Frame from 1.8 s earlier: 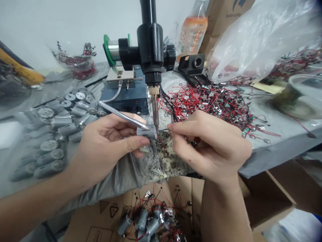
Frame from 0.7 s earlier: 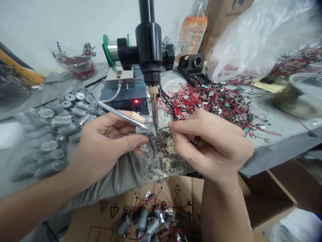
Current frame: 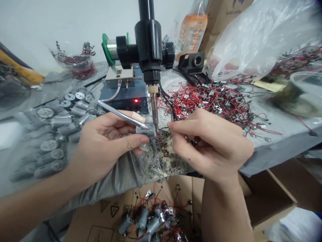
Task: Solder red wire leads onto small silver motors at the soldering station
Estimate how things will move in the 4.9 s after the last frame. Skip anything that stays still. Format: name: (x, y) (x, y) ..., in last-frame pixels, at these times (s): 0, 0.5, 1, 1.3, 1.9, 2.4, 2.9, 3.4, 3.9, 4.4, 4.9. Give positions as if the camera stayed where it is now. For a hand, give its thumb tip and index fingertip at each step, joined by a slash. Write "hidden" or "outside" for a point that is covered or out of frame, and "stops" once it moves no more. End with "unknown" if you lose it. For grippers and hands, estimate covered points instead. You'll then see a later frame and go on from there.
small silver motor: (145, 130) (145, 130) (145, 130) (145, 130) (145, 131) (145, 134) (139, 135) (144, 152) (144, 150) (146, 141) (146, 137)
black and red wire lead: (165, 127) (165, 128) (165, 128) (165, 128) (164, 131) (164, 132) (168, 135) (172, 168) (171, 168) (177, 157) (173, 155)
red wire lead: hidden hidden hidden hidden hidden hidden hidden hidden hidden (208, 114) (205, 121)
left hand: (158, 145)/(145, 121) (156, 144)/(143, 122) (158, 145)/(145, 122) (158, 146)/(145, 122) (155, 144)/(145, 125) (153, 139)/(147, 129) (141, 141)/(137, 131) (145, 159)/(143, 143) (146, 156)/(143, 144) (151, 152)/(143, 137) (154, 149)/(143, 132)
right hand: (176, 124)/(168, 140) (175, 124)/(167, 141) (173, 124)/(168, 141) (173, 125)/(167, 142) (173, 127)/(167, 141) (172, 129)/(167, 140) (215, 134)/(207, 122) (204, 132)/(192, 133) (196, 128)/(189, 133) (216, 109)/(217, 108) (208, 116)/(203, 97)

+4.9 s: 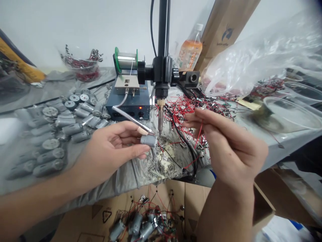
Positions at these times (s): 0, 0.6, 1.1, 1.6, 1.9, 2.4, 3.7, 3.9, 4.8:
black and red wire lead: (172, 158) (172, 156) (171, 152) stops
red wire lead: (200, 130) (182, 123) (175, 131) (171, 135) (170, 138) stops
right hand: (202, 126)/(200, 111) (185, 131)/(177, 122) (183, 129)/(177, 134) (182, 135)/(172, 140) (183, 133)/(173, 141) (178, 138)/(174, 144) (178, 137)/(174, 145) stops

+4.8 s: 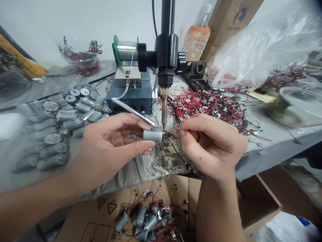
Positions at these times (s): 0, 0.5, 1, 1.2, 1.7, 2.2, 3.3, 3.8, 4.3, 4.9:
small silver motor: (152, 135) (152, 134) (152, 135) (152, 135) (152, 135) (151, 134) (153, 130) stops
left hand: (163, 150)/(151, 129) (158, 145)/(153, 128) (155, 144)/(152, 129) (152, 145)/(151, 130) (154, 142)/(151, 129) (152, 143)/(149, 128) (153, 136)/(127, 145) (152, 135)/(128, 146) (151, 135)/(130, 145) (148, 135)/(129, 145)
right hand: (182, 130)/(177, 140) (181, 130)/(176, 138) (182, 129)/(176, 139) (182, 129)/(176, 139) (182, 130)/(176, 139) (186, 129)/(181, 138) (186, 125)/(177, 134) (185, 125)/(177, 135) stops

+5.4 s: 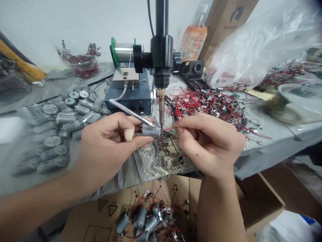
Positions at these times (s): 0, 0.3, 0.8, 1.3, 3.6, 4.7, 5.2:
left hand: (147, 136)/(128, 145) (148, 137)/(129, 145) (144, 136)/(125, 147) (145, 137)/(127, 145) (147, 141)/(133, 155) (147, 161)/(125, 180) (108, 160)/(90, 185)

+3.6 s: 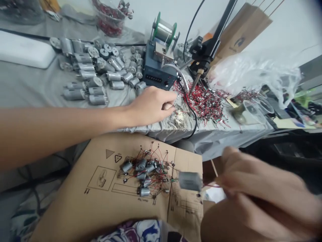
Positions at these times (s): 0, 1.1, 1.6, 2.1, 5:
left hand: (169, 107)/(163, 110) (174, 116)/(161, 121) (169, 99)/(163, 107) unknown
right hand: (219, 195)/(208, 197) (221, 126)/(212, 122) (219, 102)/(214, 112) (242, 96)/(236, 97) unknown

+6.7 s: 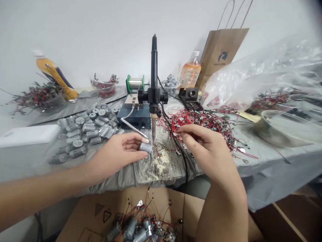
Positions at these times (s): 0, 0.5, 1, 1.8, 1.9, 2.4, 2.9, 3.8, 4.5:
black and red wire lead: (176, 132) (169, 137) (164, 142) stops
left hand: (150, 154)/(146, 145) (150, 149)/(142, 140) (152, 153)/(145, 142) (151, 152)/(145, 140) (151, 152)/(146, 139) (153, 156)/(145, 140) stops
right hand: (184, 133)/(176, 136) (177, 138)/(170, 141) (170, 141)/(168, 146) (169, 144)/(167, 149) (169, 143)/(169, 148) (170, 144)/(168, 150) stops

